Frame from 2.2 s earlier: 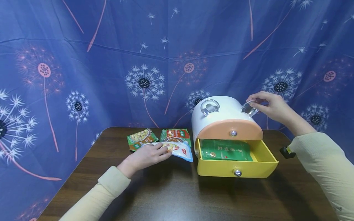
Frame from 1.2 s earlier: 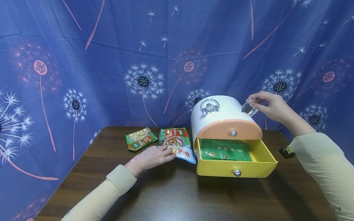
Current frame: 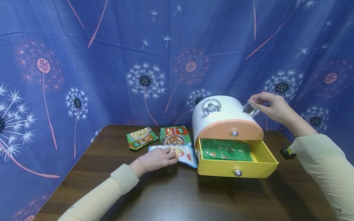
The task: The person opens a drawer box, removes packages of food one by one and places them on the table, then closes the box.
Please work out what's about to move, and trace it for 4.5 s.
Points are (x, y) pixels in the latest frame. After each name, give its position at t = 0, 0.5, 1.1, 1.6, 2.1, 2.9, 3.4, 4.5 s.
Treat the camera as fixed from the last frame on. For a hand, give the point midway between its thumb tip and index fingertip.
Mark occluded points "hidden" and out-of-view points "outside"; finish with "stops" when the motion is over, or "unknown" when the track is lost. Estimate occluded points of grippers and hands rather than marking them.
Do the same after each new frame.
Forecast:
light blue and white food packet: (178, 153) (177, 155) (177, 156) (177, 157) (174, 159) stops
left hand: (177, 161) (176, 162) (177, 165) (174, 167) (175, 158) (179, 145) (183, 140) (199, 131)

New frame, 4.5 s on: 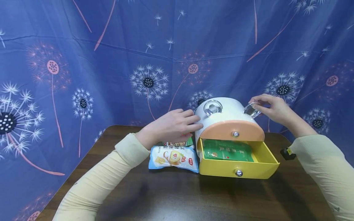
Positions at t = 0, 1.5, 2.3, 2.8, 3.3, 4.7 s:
plain green food packet: (227, 150) (227, 150) (227, 150) (227, 150) (227, 150) (245, 152)
left hand: (200, 131) (227, 139) (238, 150) (241, 158) (244, 159) (243, 162)

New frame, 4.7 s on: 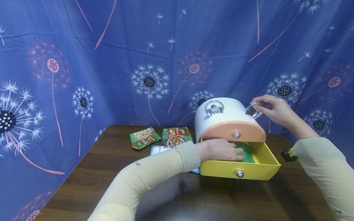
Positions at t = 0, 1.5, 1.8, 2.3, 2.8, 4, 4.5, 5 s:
plain green food packet: (247, 153) (246, 154) (247, 157) (246, 157) (245, 158) (240, 156) (241, 154) (241, 153)
left hand: (244, 163) (242, 162) (243, 158) (242, 156) (243, 154) (244, 151) (246, 144) (245, 143)

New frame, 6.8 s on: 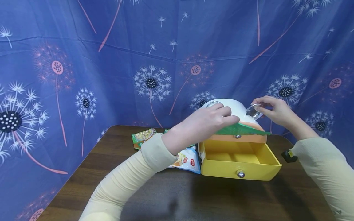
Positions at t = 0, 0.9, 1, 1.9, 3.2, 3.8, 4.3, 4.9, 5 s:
plain green food packet: (237, 130) (224, 121) (222, 121) (203, 120) (184, 123) (177, 125) (170, 128) (161, 131) (159, 132)
left hand: (234, 121) (218, 111) (217, 111) (200, 114) (181, 119) (172, 122) (164, 125) (154, 129) (152, 130)

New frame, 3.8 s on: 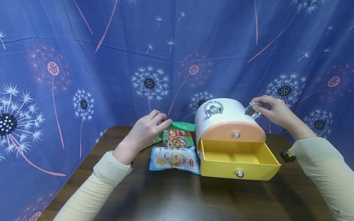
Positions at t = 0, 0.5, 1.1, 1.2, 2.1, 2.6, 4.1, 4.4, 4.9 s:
plain green food packet: (175, 126) (169, 128) (159, 132) (158, 132) (145, 144) (142, 146) (139, 153) (139, 153) (136, 156)
left hand: (170, 122) (161, 125) (151, 130) (150, 130) (137, 142) (134, 144) (132, 152) (132, 154) (131, 159)

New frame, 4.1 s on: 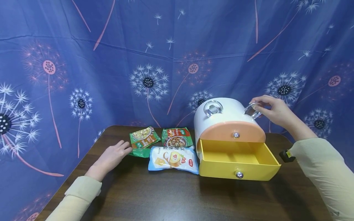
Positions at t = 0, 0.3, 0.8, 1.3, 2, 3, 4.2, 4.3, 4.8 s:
plain green food packet: (137, 153) (137, 153) (134, 157) (134, 156) (135, 156) (123, 156) stops
left hand: (131, 152) (131, 154) (129, 159) (128, 160) (127, 162) (145, 158) (169, 162) (171, 162) (181, 165)

